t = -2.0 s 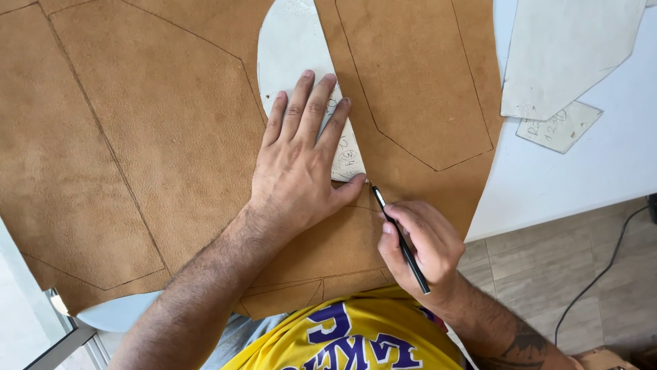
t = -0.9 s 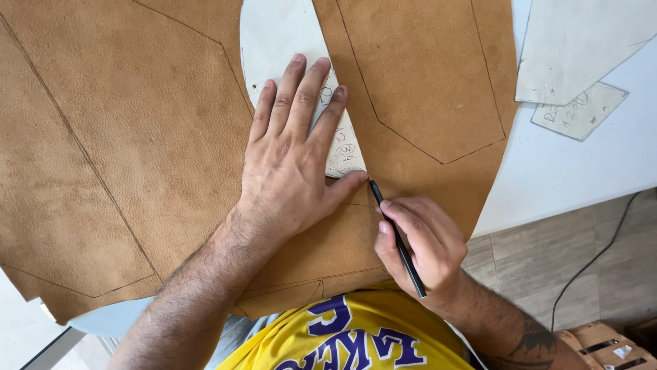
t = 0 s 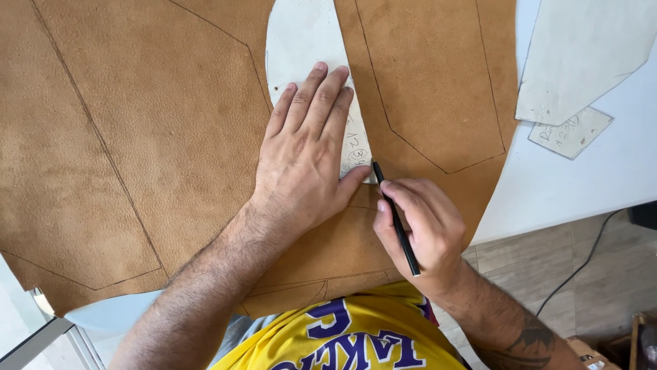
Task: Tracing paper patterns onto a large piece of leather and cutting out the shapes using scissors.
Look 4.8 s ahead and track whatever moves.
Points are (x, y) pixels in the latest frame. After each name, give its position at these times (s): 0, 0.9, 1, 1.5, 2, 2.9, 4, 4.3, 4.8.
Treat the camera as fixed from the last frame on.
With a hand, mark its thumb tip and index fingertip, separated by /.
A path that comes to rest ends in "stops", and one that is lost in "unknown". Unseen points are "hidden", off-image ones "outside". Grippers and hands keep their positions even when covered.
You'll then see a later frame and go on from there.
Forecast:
black pen: (395, 218) (393, 159) (392, 155) (382, 141) (363, 56) (351, 0) outside stops
left hand: (370, 169)/(349, 86) (339, 121)/(322, 80) (338, 123)/(322, 68) (339, 122)/(324, 63) (336, 122)/(330, 55) (337, 125)/(328, 65) (326, 72)/(332, 54) stops
right hand: (385, 198)/(384, 187) (383, 137)/(380, 127) (381, 137)/(377, 126) (370, 122)/(368, 113) (345, 37)/(343, 27) outside outside stops

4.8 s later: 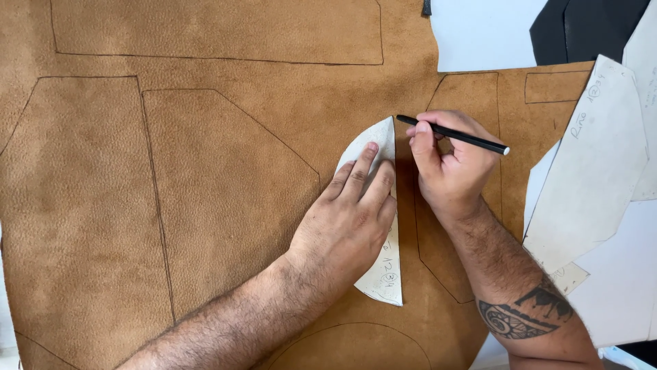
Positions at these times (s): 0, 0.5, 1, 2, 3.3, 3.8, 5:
black pen: (452, 134) (448, 130) (435, 127) (401, 153) (384, 179) (375, 212) (399, 272)
left hand: (386, 212)/(389, 188) (386, 213)/(389, 189) (385, 215)/(388, 192) (379, 267)/(373, 225) (381, 287)/(374, 240) (384, 287)/(375, 242) (355, 229)/(360, 238)
right hand: (424, 119)/(418, 121) (419, 118)/(413, 118) (400, 123)/(396, 124) (362, 162)/(361, 159) (345, 201)/(345, 194) (344, 230)/(346, 226) (366, 272)/(359, 261)

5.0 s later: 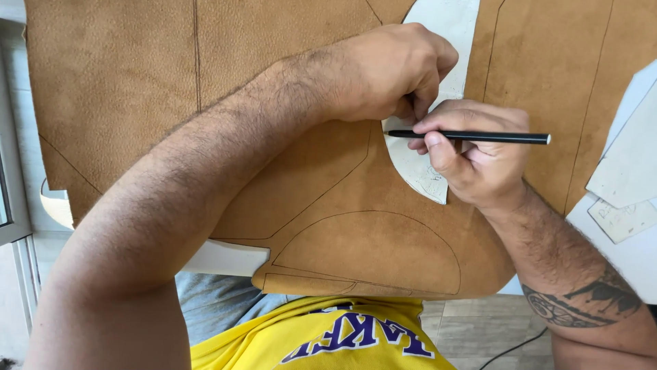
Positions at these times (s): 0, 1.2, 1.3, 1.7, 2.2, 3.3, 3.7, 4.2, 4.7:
black pen: (468, 136) (491, 188) (494, 192) (504, 204) (524, 214) (538, 217) (542, 216) (546, 215) (556, 215)
left hand: (408, 115)/(413, 123) (420, 154)/(415, 163) (428, 164)/(415, 158) (440, 184)/(429, 190) (444, 188)/(438, 202) (438, 199)/(433, 202) (440, 198)/(426, 198) (448, 192)/(423, 197) (443, 202)/(425, 192)
right hand: (429, 129)/(417, 129) (450, 179)/(438, 181) (452, 183)/(440, 184) (465, 198)/(449, 194) (481, 201)/(468, 204) (494, 206)/(481, 207) (498, 205)/(484, 209) (503, 204)/(488, 209) (520, 204)/(498, 208)

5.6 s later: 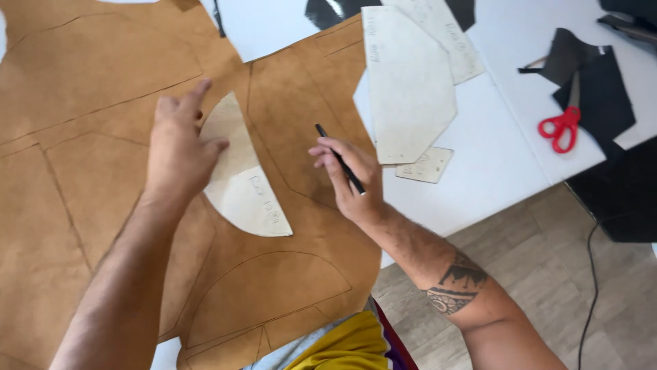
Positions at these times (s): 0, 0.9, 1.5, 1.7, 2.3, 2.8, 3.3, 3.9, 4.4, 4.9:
black pen: (340, 159) (510, 128) (447, 265) (391, 267) (341, 248) (358, 263) (404, 259) (375, 261) (397, 267) (391, 275)
half-moon paper pattern: (240, 170) (523, 95) (493, 103) (493, 103) (493, 103) (493, 103) hidden hidden hidden hidden
small four-sided paper pattern: (425, 164) (425, 164) (416, 251) (358, 247) (314, 236) (309, 243) stops
large tan leather sheet: (190, 175) (190, 175) (190, 175) (190, 175) (190, 175) (190, 175) (227, 223) (237, 233) stops
left hand: (226, 149)/(203, 83) (248, 255)/(211, 191) (268, 298)/(229, 242) (284, 307)/(251, 254) (311, 289)/(292, 258) (290, 300)/(277, 243) (293, 301)/(265, 239) (335, 262)/(300, 220) (339, 286)/(322, 271) (376, 297)/(343, 251)
right hand: (329, 156)/(318, 143) (498, 119)/(495, 121) (431, 253)/(436, 260) (378, 253)/(380, 259) (340, 252)/(333, 250) (335, 264)/(348, 263) (389, 261)/(379, 248) (369, 269)/(358, 236) (380, 261)/(380, 248) (375, 264)/(375, 261)

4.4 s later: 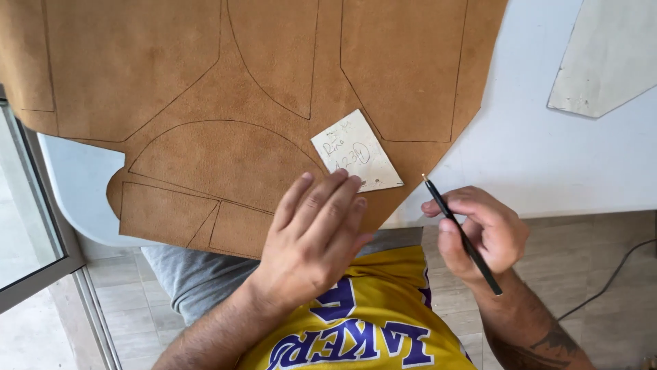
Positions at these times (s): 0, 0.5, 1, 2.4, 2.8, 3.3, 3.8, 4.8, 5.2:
black pen: (462, 235) (448, 240) (443, 237) (390, 161) (426, 112) (424, 105) (377, 131) (360, 137) (369, 134)
left hand: (375, 230)/(357, 201) (414, 256)/(394, 182) (404, 253)/(391, 182) (355, 176)/(362, 152) (357, 186)/(361, 164) (359, 188)/(363, 165) (369, 197)/(374, 162) stops
right hand: (443, 218)/(447, 199) (432, 217)/(432, 211) (424, 213)/(426, 207) (371, 134)/(371, 134) (379, 100)/(385, 103) (377, 92)/(387, 107) (335, 123)/(343, 128) (320, 135)/(328, 135) (327, 133)/(336, 134)

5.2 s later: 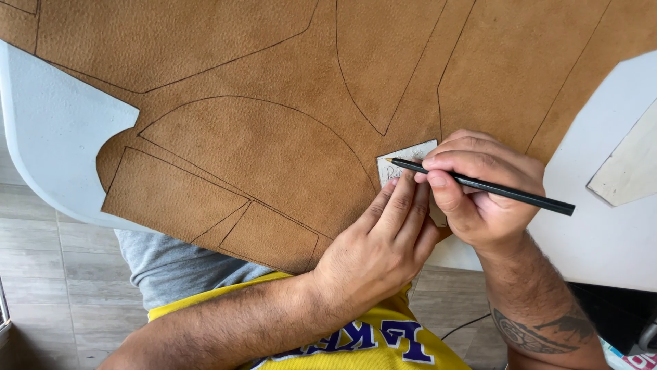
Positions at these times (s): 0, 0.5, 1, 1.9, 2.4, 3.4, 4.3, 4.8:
black pen: (480, 185) (466, 187) (470, 185) (500, 243) (459, 224) (466, 254) (511, 255) (543, 253)
left hand: (430, 237)/(441, 201) (430, 235)/(443, 204) (421, 237)/(424, 205) (402, 179)/(410, 171) (413, 173)/(406, 172) (407, 206)/(399, 196) (436, 222)/(404, 220) (427, 227)/(415, 224)
right hand: (432, 168)/(428, 165) (424, 175)/(419, 171) (425, 171)/(418, 171) (481, 235)/(450, 213) (437, 210)/(418, 193) (445, 240)/(423, 229) (484, 242)/(460, 236) (514, 240)/(488, 231)

